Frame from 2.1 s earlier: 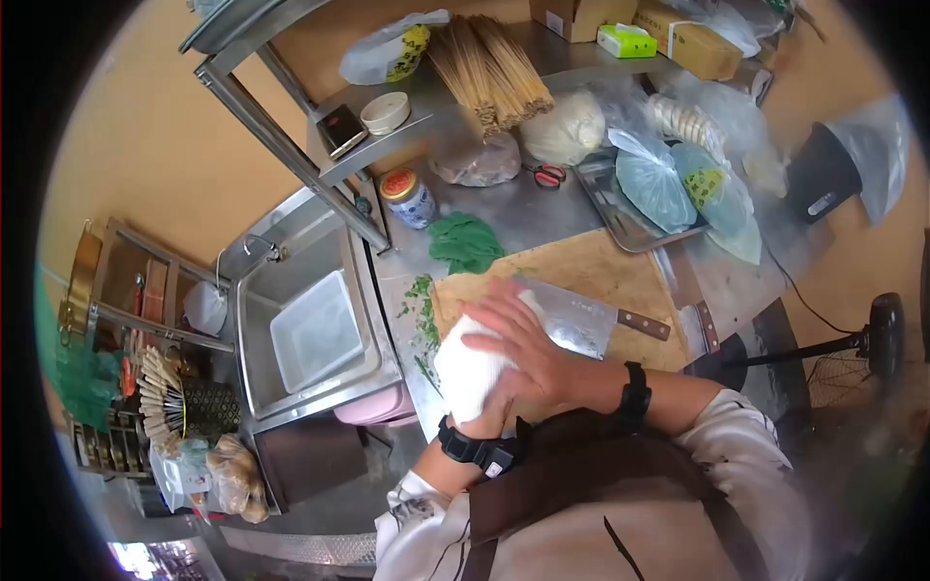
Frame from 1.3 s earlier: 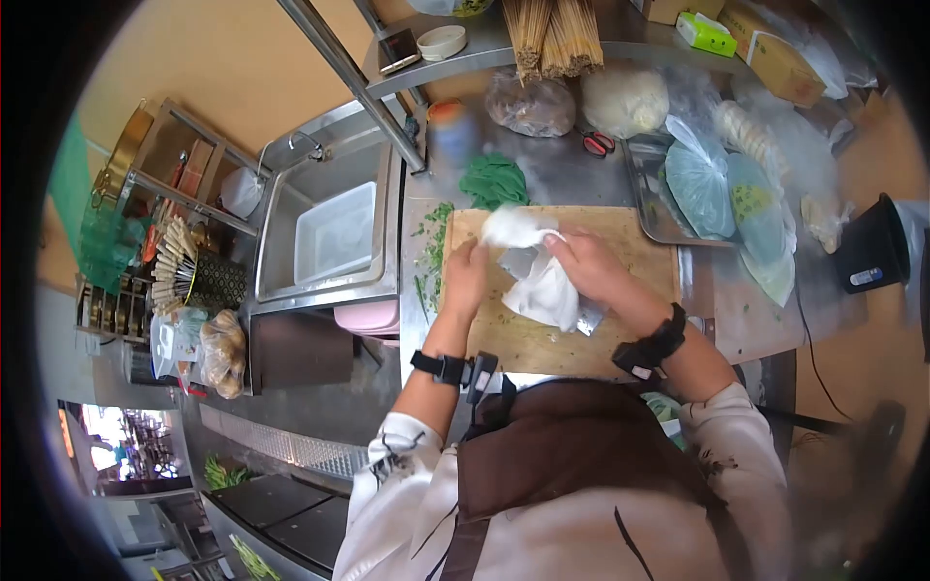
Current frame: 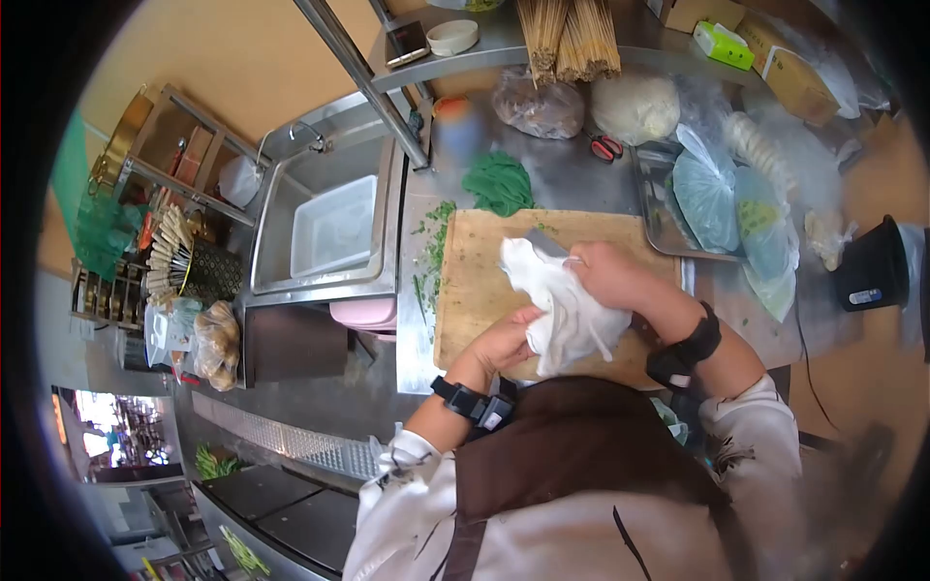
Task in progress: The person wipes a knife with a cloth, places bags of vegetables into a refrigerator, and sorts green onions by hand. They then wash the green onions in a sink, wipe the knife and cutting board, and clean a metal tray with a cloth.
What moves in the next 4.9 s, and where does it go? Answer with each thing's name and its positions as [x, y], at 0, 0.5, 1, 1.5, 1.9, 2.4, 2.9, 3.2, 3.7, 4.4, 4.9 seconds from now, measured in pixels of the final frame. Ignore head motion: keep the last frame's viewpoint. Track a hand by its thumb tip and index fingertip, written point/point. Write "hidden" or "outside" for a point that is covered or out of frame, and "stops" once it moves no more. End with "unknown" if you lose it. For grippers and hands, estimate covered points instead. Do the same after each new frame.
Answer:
white cloth: [564, 308] [481, 294] [714, 438] [607, 476] [510, 494] [329, 451] [486, 475] [401, 438] [274, 358] [298, 378] [303, 368]
left hand: [546, 326]/[566, 309] [482, 290]/[504, 259] [615, 552]/[713, 511] outside outside outside outside outside [346, 466]/[361, 389] [326, 463]/[331, 380] [306, 434]/[309, 351]
right hand: [567, 259]/[571, 264] [621, 194]/[550, 214] [622, 234]/[574, 249] [620, 248]/[587, 253] [607, 250]/[577, 255] [588, 263]/[564, 266] [600, 263]/[573, 264] [607, 260]/[579, 262] [818, 331]/[751, 106] [806, 272]/[677, 59] [782, 222]/[638, 42]

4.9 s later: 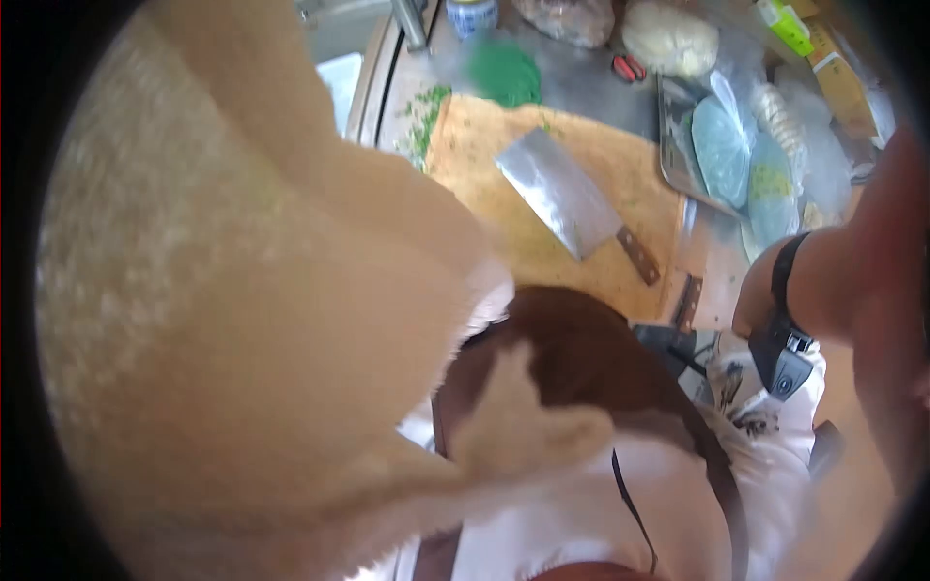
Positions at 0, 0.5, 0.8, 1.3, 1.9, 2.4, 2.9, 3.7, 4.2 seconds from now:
white cloth: [247, 320] outside [571, 553] [672, 576] [102, 298] [349, 504] [574, 206] [633, 275] [580, 257]
cleaver with wooden handle: [568, 199] [568, 199] [568, 199] [568, 199] [568, 199] [568, 199] [568, 199] [568, 199] [511, 229]
left hand: [280, 488]/[261, 271] outside outside outside outside [331, 555]/[258, 381] [562, 168]/[569, 140] [598, 276]/[593, 276] [539, 292]/[530, 288]

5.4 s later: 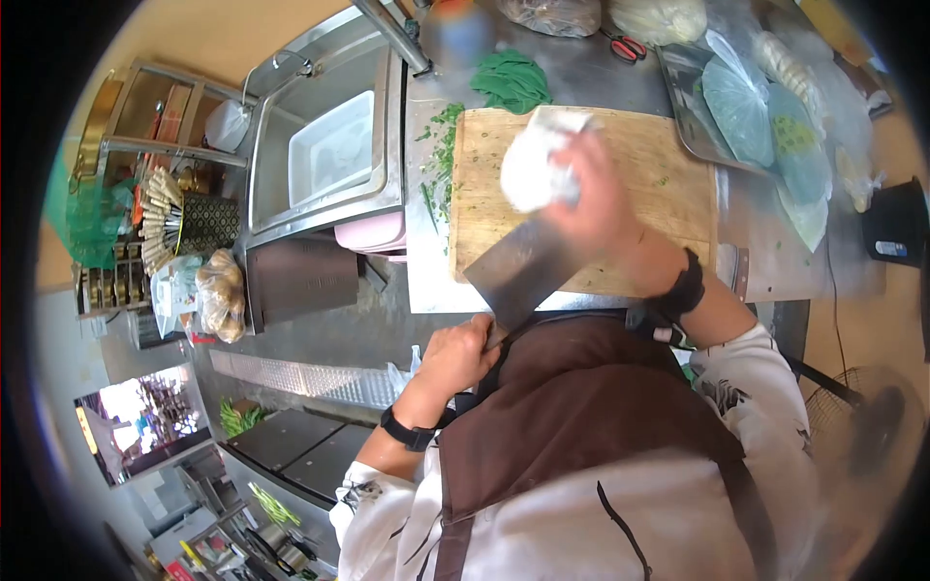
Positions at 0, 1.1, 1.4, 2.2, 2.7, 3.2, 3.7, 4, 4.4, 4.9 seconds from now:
white cloth: [541, 160] [417, 240] [453, 267] [462, 182] [561, 191] [558, 176] outside outside outside outside
cleaver with wooden handle: [520, 273] [456, 123] [447, 138] [507, 118] [467, 143] [470, 117] [439, 165] [412, 177] [467, 173] [547, 169]
left hand: [498, 345]/[485, 327] [420, 273]/[437, 248] [432, 277]/[438, 238] [461, 272]/[475, 249] [456, 290]/[461, 241] [459, 270]/[459, 229] [451, 284]/[445, 239] [434, 292]/[423, 251] [459, 282]/[449, 233] [522, 269]/[516, 223]
right hand: [545, 199]/[553, 164] [447, 270]/[417, 239] [474, 274]/[456, 250] [488, 203]/[470, 158] [574, 159]/[566, 134] [579, 143]/[570, 130] outside unknown

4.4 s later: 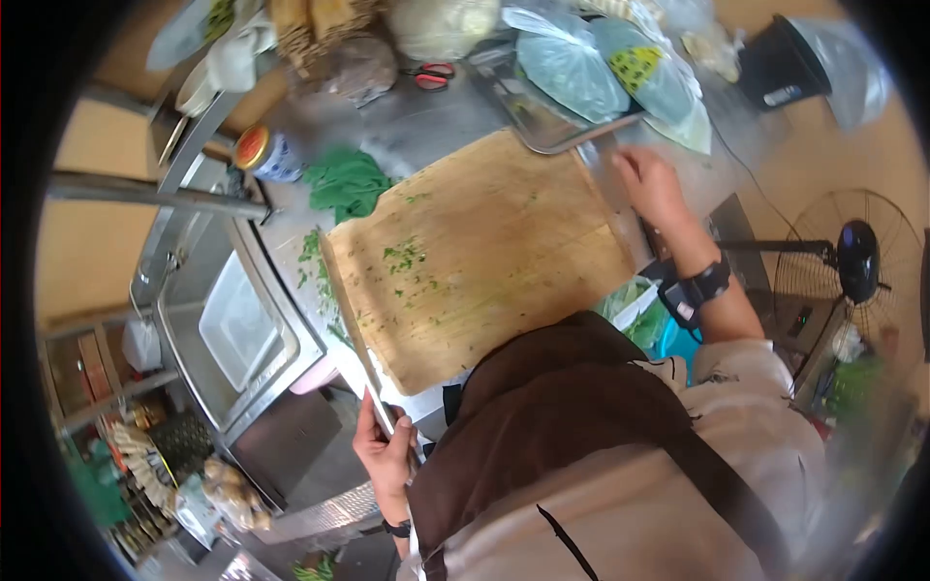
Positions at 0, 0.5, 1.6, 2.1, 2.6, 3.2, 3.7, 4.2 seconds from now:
cleaver with wooden handle: [353, 327] [405, 276] [414, 265] [417, 259] [431, 255] stops
blue-green bag of chopped greens: [570, 70] [570, 70] [570, 70] [570, 70] [570, 70] [572, 65] [557, 47] [343, 423]
bag of greens with yellow label: [644, 68] [644, 68] [644, 68] [644, 68] [644, 68] [646, 45] [717, 99] [627, 100]
pale bag of light green vegetables: [686, 123] [686, 123] [686, 123] [669, 117] [730, 90] [680, 100] [686, 134] [691, 178]
left hand: [407, 420]/[373, 385] [450, 378]/[420, 342] [474, 352]/[441, 320] [475, 336]/[444, 302] [473, 299]/[447, 270] [583, 48]/[587, 28] [549, 2]/outside [310, 466]/[268, 458]
right hand: [613, 159]/[612, 156] [653, 223]/[662, 209] [650, 115]/[646, 125] [686, 82]/[693, 82] [717, 26]/[722, 23] [691, 55]/[691, 56] [775, 103]/[770, 101] [693, 82]/[692, 73]

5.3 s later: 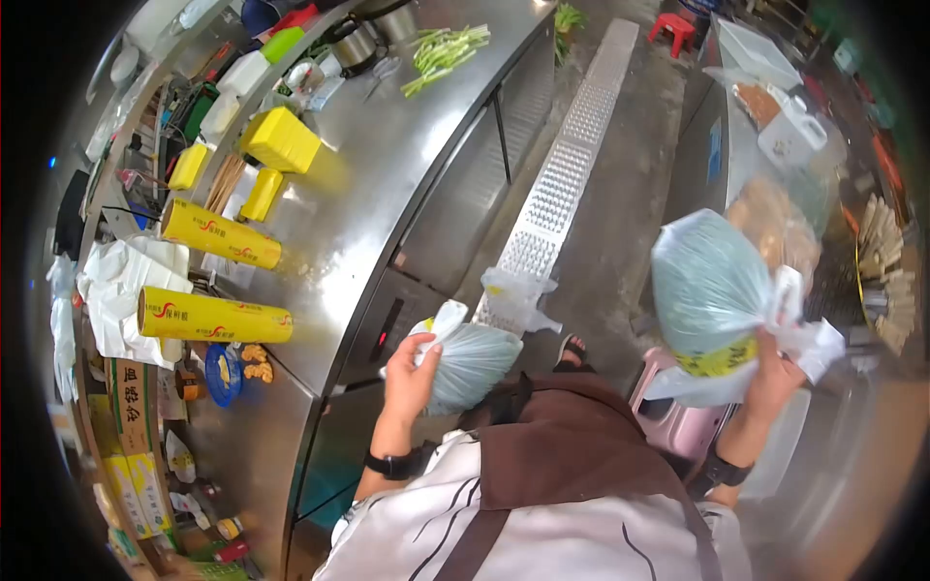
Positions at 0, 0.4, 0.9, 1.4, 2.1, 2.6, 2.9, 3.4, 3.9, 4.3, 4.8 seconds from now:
blue-green bag of chopped greens: [465, 363] [429, 255] [358, 156] [435, 68] outside outside outside [582, 4] outside outside outside
bag of greens with yellow label: [712, 290] [674, 139] [573, 46] [594, 5] outside outside outside outside outside outside outside
pale bag of light green vegetables: [697, 385] [704, 197] [587, 52] [597, 2] outside outside outside outside outside outside outside
left hand: [438, 348]/[432, 339] [386, 233]/[370, 228] [331, 148]/[321, 150] [396, 50]/[395, 53] outside outside outside outside/[584, 1] outside outside outside
right hand: [764, 331]/[794, 315] [727, 143]/[735, 129] [605, 26]/[608, 32] outside outside outside outside outside outside outside outside

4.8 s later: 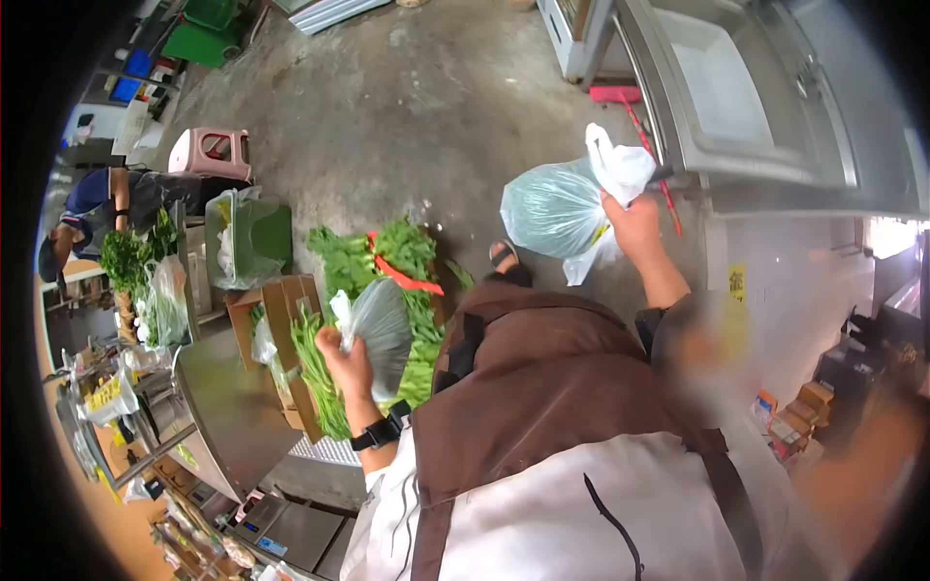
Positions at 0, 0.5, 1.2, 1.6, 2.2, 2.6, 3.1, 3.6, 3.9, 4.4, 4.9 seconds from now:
blue-green bag of chopped greens: [375, 334] [399, 58] outside outside outside outside outside outside outside outside outside
bag of greens with yellow label: [557, 209] outside outside outside outside outside outside outside outside outside outside
pale bag of light green vegetables: [591, 259] outside outside outside outside outside outside outside outside outside outside
glass refrigerator door: [574, 22] [574, 22] [574, 22] [574, 22] outside hidden outside [506, 257] stops
left hand: [357, 340]/[335, 324] [397, 41]/[380, 24] outside outside outside outside outside outside outside outside outside
right hand: [603, 195]/[605, 182] [386, 1]/outside outside outside unknown

